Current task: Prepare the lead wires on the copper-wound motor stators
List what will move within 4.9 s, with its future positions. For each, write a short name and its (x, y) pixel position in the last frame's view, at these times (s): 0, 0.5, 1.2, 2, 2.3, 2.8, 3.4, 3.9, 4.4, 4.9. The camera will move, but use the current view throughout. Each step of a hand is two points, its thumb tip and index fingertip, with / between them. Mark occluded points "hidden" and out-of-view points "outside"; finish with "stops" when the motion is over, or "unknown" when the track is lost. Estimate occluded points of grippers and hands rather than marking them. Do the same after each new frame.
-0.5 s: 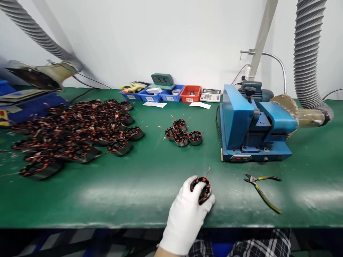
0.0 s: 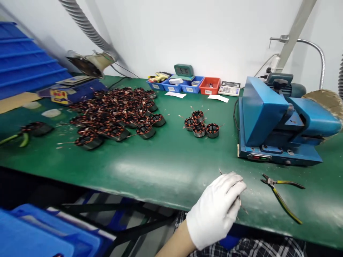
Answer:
copper-wound motor stator: (228, 196) (232, 197) (233, 195) (234, 200) (236, 201) (237, 201) (237, 202) (238, 204) (235, 202) (235, 202)
left hand: (236, 202)/(246, 188) (237, 202)/(247, 178) (236, 202)/(247, 182) (245, 212)/(249, 187) (247, 202)/(247, 205) (244, 205)/(247, 204) (249, 206)/(247, 206) (247, 208)/(248, 207) (247, 204)/(248, 206) (247, 202)/(249, 202)

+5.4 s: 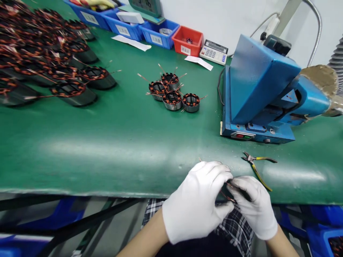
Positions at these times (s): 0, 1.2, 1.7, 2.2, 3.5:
copper-wound motor stator: (217, 188) (213, 167) (214, 166) (216, 164) (218, 173)
left hand: (231, 204)/(234, 181) outside (208, 194)/(226, 180) (233, 176)/(232, 171) (227, 177)/(231, 179)
right hand: (233, 188)/(230, 186) (305, 232)/(302, 240) (301, 239)/(267, 217) (297, 194)/(266, 186) (240, 181)/(237, 175)

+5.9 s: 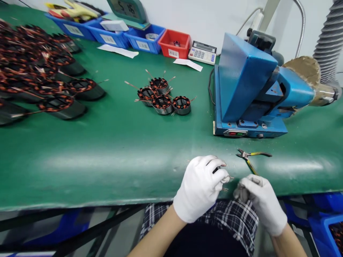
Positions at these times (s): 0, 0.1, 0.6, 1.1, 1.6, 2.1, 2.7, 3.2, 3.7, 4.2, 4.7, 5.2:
yellow-handled wire cutters: (249, 158) (249, 158) (249, 158) (249, 158) (249, 158) (249, 158) (249, 158) (249, 158) (249, 157) (240, 191) (237, 198) (248, 205)
left hand: (222, 177)/(225, 177) (222, 177)/(225, 177) (219, 179)/(223, 166) (215, 180)/(219, 180) (212, 182)/(218, 184) (210, 181)/(218, 183) (210, 181)/(219, 182) (214, 179)/(221, 180) (223, 180)/(224, 176) (217, 178)/(225, 178) (217, 177)/(226, 177) (224, 180)/(226, 177)
right hand: (237, 180)/(237, 190) (232, 180)/(232, 180) (245, 173)/(243, 167) (230, 181)/(227, 172) (227, 178)/(227, 193) (225, 179)/(229, 196) (225, 180)/(228, 199) (229, 183)/(226, 184) (246, 164)/(258, 152) (235, 199)/(228, 204) (236, 202)/(232, 196) (241, 212)/(236, 218)

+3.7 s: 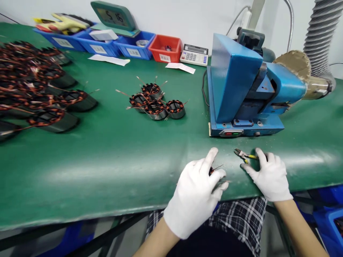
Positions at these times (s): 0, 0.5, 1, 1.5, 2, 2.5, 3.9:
yellow-handled wire cutters: (248, 157) (239, 192) (237, 199) (248, 205) (237, 204) (245, 205) (252, 210)
copper-wound motor stator: (208, 178) (207, 177) (207, 177) (209, 185) (209, 186) (207, 183) (200, 178)
left hand: (220, 182)/(222, 178) (214, 180)/(223, 180) (215, 180)/(224, 179) (221, 183)/(224, 179) (215, 190)/(227, 187) (221, 184)/(227, 178) (201, 202)/(209, 199)
right hand: (245, 164)/(256, 151) (234, 201)/(228, 206) (235, 204)/(232, 198) (241, 214)/(237, 220) (232, 219)/(230, 207) (240, 211)/(235, 214) (241, 216)/(233, 215)

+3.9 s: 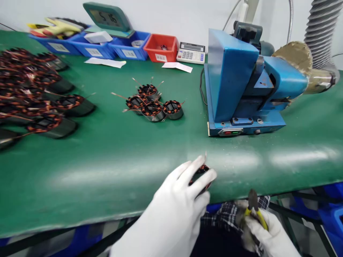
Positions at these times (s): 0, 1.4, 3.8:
yellow-handled wire cutters: (254, 211) (253, 191) (256, 157)
copper-wound motor stator: (199, 179) (204, 188) hidden
copper-wound motor stator: (52, 126) (52, 126) (184, 175)
left hand: (200, 204)/(209, 201) (214, 191)/(223, 190) (197, 181)/(194, 171)
right hand: (243, 216)/(234, 215) (246, 197)/(244, 192) (219, 174)/(221, 161)

